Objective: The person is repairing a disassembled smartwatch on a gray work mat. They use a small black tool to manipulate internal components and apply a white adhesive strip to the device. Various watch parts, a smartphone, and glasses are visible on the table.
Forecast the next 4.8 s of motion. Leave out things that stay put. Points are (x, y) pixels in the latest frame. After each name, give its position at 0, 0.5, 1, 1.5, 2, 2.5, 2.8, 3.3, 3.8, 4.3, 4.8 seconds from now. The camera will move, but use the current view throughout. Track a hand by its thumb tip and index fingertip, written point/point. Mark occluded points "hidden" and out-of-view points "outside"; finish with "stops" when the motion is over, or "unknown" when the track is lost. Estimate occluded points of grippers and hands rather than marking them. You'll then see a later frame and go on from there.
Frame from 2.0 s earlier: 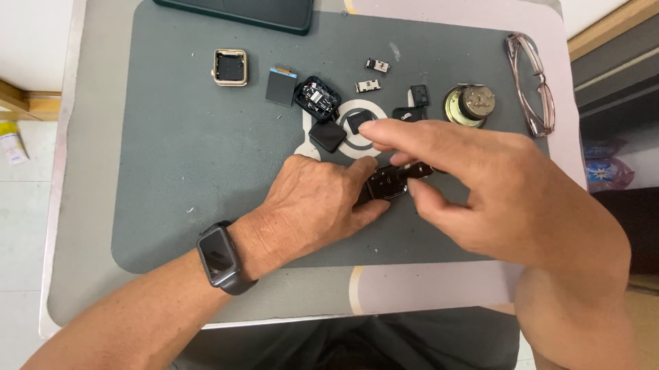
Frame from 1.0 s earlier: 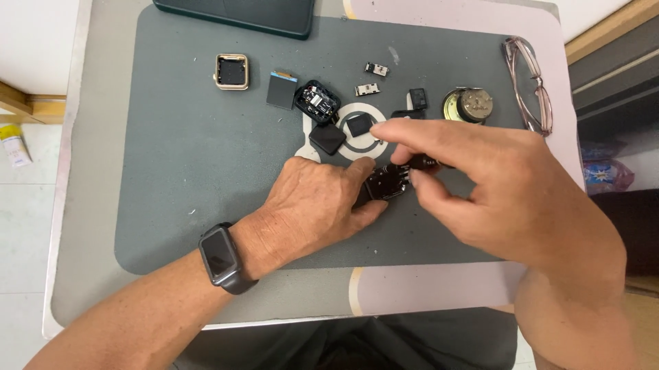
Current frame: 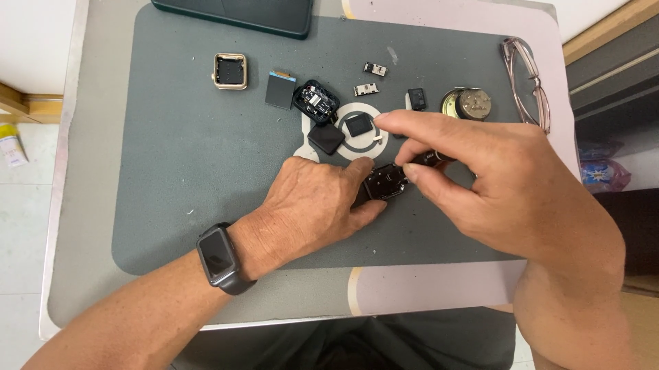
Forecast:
black precision screwdriver: (428, 158) (427, 159) (410, 171) (389, 158) (399, 169) (397, 170) (397, 164) (394, 168) (402, 165) (425, 155) (484, 115)
black opened smartwatch body: (385, 182) (384, 183) (371, 190) (331, 184) (333, 184) (332, 184) (334, 183) (332, 184) (332, 183) (332, 182) (342, 186)
left hand: (379, 204)/(355, 175) (379, 203)/(354, 176) (377, 200)/(368, 163) (325, 209)/(327, 170) (330, 207)/(329, 171) (330, 206)/(331, 174) (331, 207)/(329, 174) (330, 207)/(328, 175) (329, 206)/(326, 174) (332, 207)/(324, 173) (342, 194)/(339, 180)
right hand: (419, 161)/(385, 123) (418, 163)/(383, 125) (399, 162)/(370, 145) (375, 156)/(331, 118) (372, 158)/(352, 130) (370, 159)/(350, 134) (371, 155)/(349, 129) (369, 160)/(346, 128) (375, 152)/(355, 128) (391, 144)/(375, 106) (465, 81)/(482, 22)

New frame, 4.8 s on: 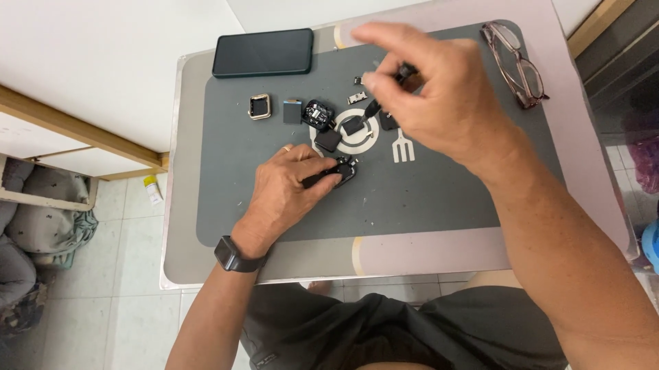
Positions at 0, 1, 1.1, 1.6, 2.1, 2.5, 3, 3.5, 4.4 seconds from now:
black precision screwdriver: (391, 89) (467, 19) outside outside outside (341, 150) (350, 136) stops
left hand: (338, 175)/(334, 164) (326, 147)/(323, 165) (357, 121)/(357, 135) (444, 79)/(436, 97) (355, 119)/(341, 118) (349, 184)/(331, 166) (344, 192)/(331, 160) stops
right hand: (373, 70)/(358, 33) outside outside outside outside (319, 142)/(314, 129) (328, 125)/(322, 112) stops

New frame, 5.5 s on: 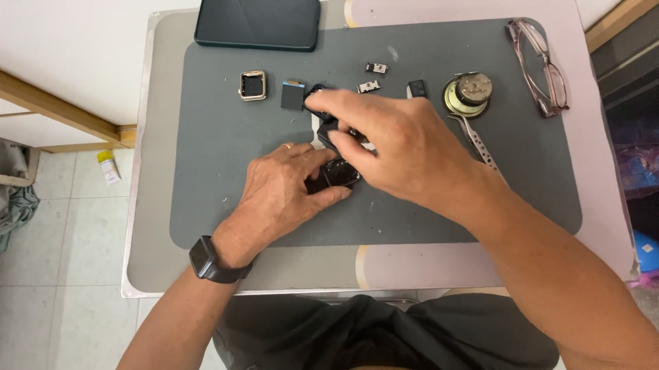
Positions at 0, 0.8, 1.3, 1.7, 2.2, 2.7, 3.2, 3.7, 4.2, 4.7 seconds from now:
left hand: (345, 192)/(335, 158) (347, 190)/(333, 161) (345, 191)/(332, 160) (347, 191)/(334, 159) (346, 192)/(334, 157) (348, 190)/(337, 158) (347, 191)/(335, 159) (345, 190)/(322, 175) (349, 188)/(317, 182) (346, 192)/(337, 157)
right hand: (344, 123)/(315, 104) (357, 128)/(316, 106) (356, 134)/(308, 102) (356, 127)/(314, 101) (354, 126)/(316, 101) (351, 130)/(309, 114) (341, 118)/(329, 103) (357, 113)/(337, 112) (370, 127)/(332, 111) (344, 130)/(327, 104)

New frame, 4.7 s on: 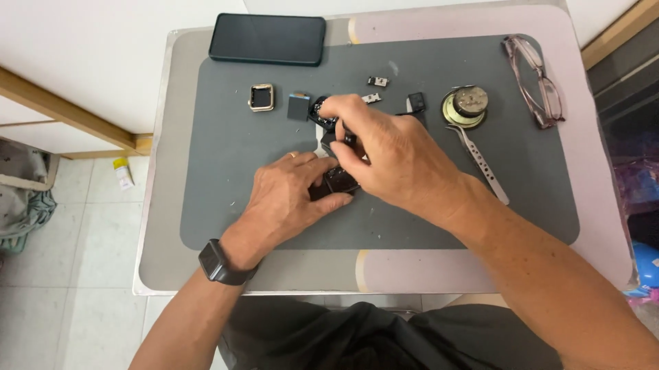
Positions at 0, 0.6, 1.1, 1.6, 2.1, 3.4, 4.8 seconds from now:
left hand: (347, 199)/(339, 166) (347, 198)/(337, 168) (347, 199)/(338, 167) (348, 196)/(324, 187) (349, 195)/(321, 190) (350, 197)/(330, 181) (346, 198)/(334, 168)
right hand: (345, 140)/(328, 116) (337, 135)/(322, 105) (334, 136)/(325, 111) (352, 135)/(323, 111) (361, 147)/(319, 121) (346, 140)/(338, 97) (361, 136)/(331, 101)

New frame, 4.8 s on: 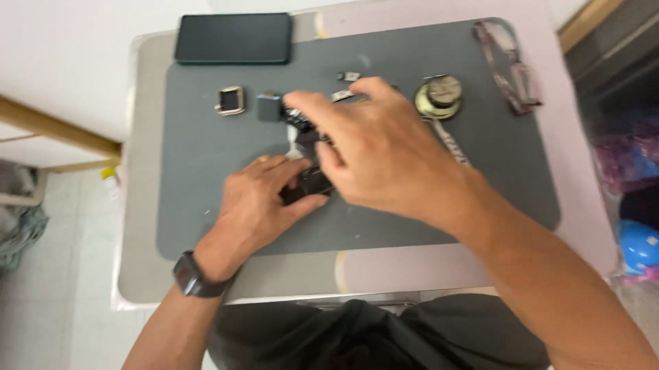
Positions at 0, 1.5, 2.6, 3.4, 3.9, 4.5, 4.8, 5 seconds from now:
black precision screwdriver: hidden (329, 143) (316, 152) (322, 146) (325, 154) (328, 146) stops
left hand: (323, 198)/(309, 167) (323, 199)/(311, 165) (322, 199)/(311, 168) (323, 200)/(310, 167) (321, 198)/(313, 167) (324, 198)/(313, 169) (324, 198)/(311, 169) (320, 197)/(305, 180)
right hand: (325, 135)/(289, 101) (309, 137)/(288, 113) (314, 148)/(266, 126) (319, 144)/(275, 118) (310, 142)/(285, 126) (325, 136)/(285, 120) (319, 128)/(299, 118) (320, 143)/(275, 124)

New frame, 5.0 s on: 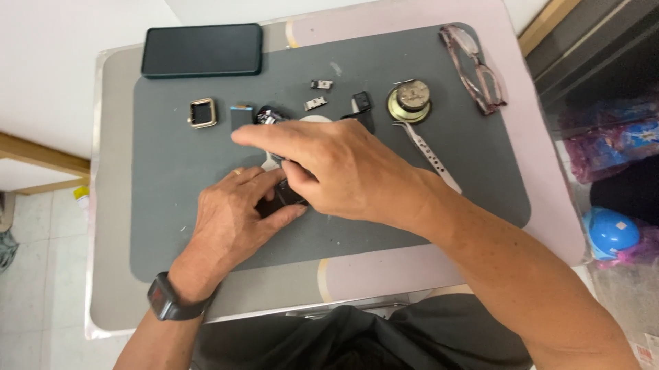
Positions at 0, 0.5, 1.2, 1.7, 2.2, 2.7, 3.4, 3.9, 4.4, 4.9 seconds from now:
black precision screwdriver: (299, 155) (293, 162) (297, 149) (291, 166) (299, 156) (295, 157) (299, 155) (294, 160) (292, 167) (298, 164)
left hand: (299, 206)/(282, 190) (300, 208)/(286, 177) (299, 211)/(285, 178) (298, 213)/(286, 186) (295, 216)/(286, 183) (291, 214)/(280, 179) (288, 213)/(279, 181) (292, 216)/(282, 177) (292, 213)/(287, 173) (291, 213)/(285, 163)
right hand: (291, 153)/(243, 136) (281, 151)/(248, 140) (296, 151)/(255, 109) (276, 157)/(243, 145) (286, 151)/(251, 135) (293, 156)/(252, 134) (285, 151)/(257, 135) (294, 160)/(246, 138) (288, 163)/(248, 147) (278, 154)/(268, 143)

